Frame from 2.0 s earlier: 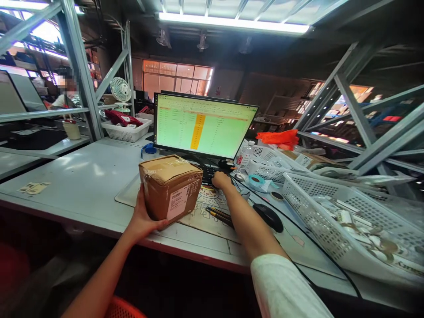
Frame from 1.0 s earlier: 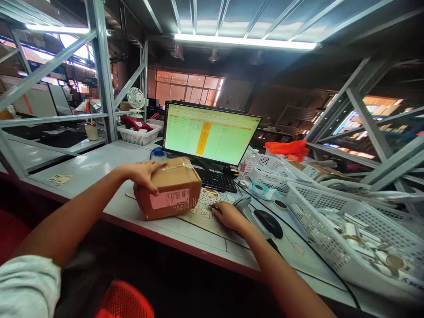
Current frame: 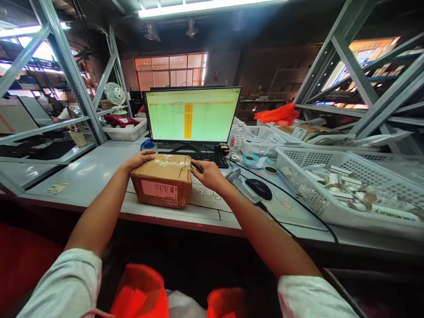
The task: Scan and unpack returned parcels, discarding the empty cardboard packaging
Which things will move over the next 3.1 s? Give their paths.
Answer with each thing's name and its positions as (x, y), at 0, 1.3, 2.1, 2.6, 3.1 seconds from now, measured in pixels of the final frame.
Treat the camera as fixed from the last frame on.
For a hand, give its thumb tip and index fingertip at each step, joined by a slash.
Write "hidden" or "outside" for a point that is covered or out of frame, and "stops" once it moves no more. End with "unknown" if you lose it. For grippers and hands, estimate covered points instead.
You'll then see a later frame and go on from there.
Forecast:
brown cardboard parcel: (162, 180) (172, 186) (172, 185) (177, 195) (173, 186)
yellow and black utility knife: (198, 167) (217, 171) (228, 181) (176, 148) (251, 161)
left hand: (158, 156)/(156, 154) (175, 191)/(174, 174) (174, 189)/(172, 179) (177, 189)/(170, 182) (178, 190)/(170, 184)
right hand: (192, 170)/(188, 161) (208, 175)/(207, 166) (217, 187)/(212, 172) (148, 166)/(147, 169) (210, 173)/(206, 177)

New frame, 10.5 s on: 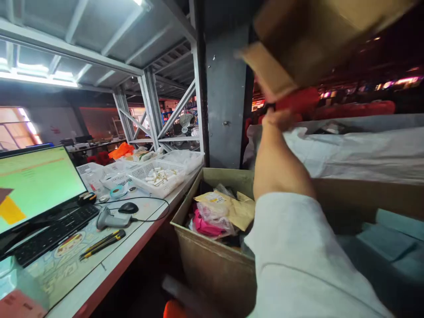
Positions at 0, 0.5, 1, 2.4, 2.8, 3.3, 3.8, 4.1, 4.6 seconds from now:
pink and pale blue product box: (20, 293) (20, 293) outside outside outside outside outside outside outside
gray barcode scanner: (111, 219) (111, 219) (111, 219) (111, 219) (109, 222) (102, 217) (79, 244) (50, 276) (77, 244)

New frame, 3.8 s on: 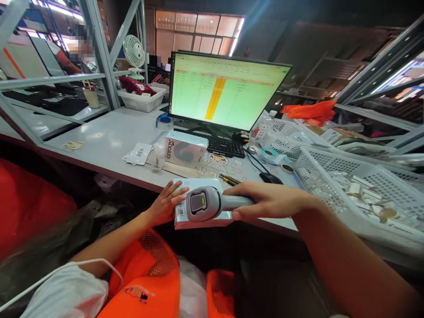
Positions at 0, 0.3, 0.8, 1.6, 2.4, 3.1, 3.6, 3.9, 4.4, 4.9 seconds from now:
pink and pale blue product box: (197, 205) (204, 199) (192, 229) (192, 229) (192, 229) (192, 229) (201, 223) (206, 224) (322, 257) hidden
pink and pale blue product box: (185, 149) (185, 149) (186, 150) (221, 182) (221, 203) (207, 160) (189, 214) (195, 241) hidden hidden
gray barcode scanner: (238, 173) (225, 178) (241, 173) (284, 176) (248, 166) (251, 168) (256, 173) stops
left hand: (181, 205)/(187, 195) (175, 189)/(189, 176) (185, 154)/(191, 132) (187, 183)/(192, 180) (188, 189)/(195, 187) (194, 170)/(183, 158) (167, 215)/(166, 207) (176, 235)/(176, 211) unknown

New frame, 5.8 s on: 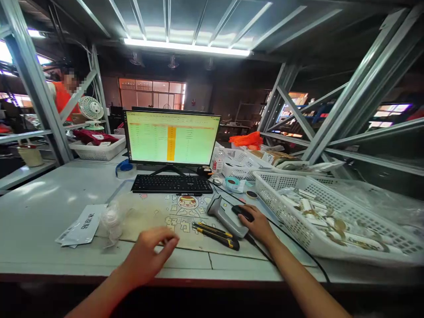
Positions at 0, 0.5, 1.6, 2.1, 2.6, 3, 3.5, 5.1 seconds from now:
left hand: (176, 240)/(178, 244) (196, 184)/(196, 182) (206, 194)/(203, 186) stops

